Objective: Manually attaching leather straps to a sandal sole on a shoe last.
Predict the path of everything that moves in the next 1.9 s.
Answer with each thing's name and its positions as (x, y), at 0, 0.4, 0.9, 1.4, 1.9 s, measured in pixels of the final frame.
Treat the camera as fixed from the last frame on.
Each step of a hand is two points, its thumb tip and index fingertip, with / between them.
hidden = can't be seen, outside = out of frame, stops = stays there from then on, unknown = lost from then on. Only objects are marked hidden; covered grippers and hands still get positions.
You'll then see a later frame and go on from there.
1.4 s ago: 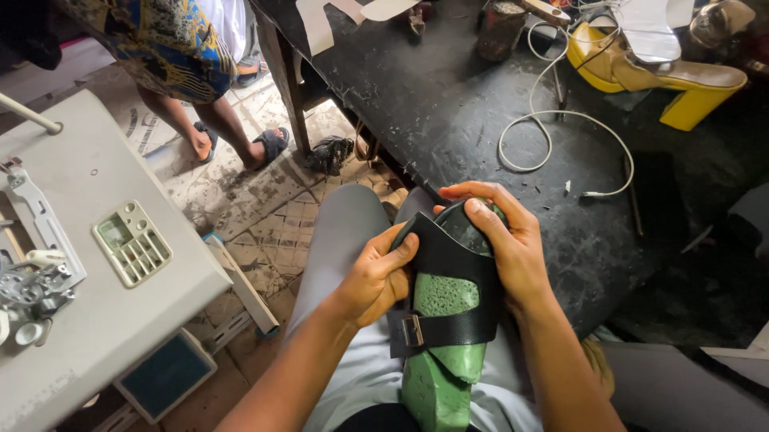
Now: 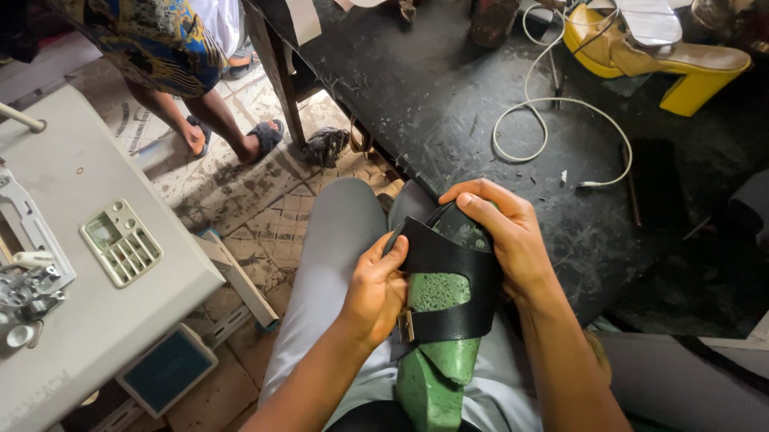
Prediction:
left hand: (400, 237)/(424, 234) (396, 249)/(415, 246) (398, 248)/(412, 254) stops
right hand: (466, 199)/(446, 204) (474, 197)/(455, 202) (473, 195)/(454, 201) (469, 192)/(456, 200) (477, 193)/(462, 196)

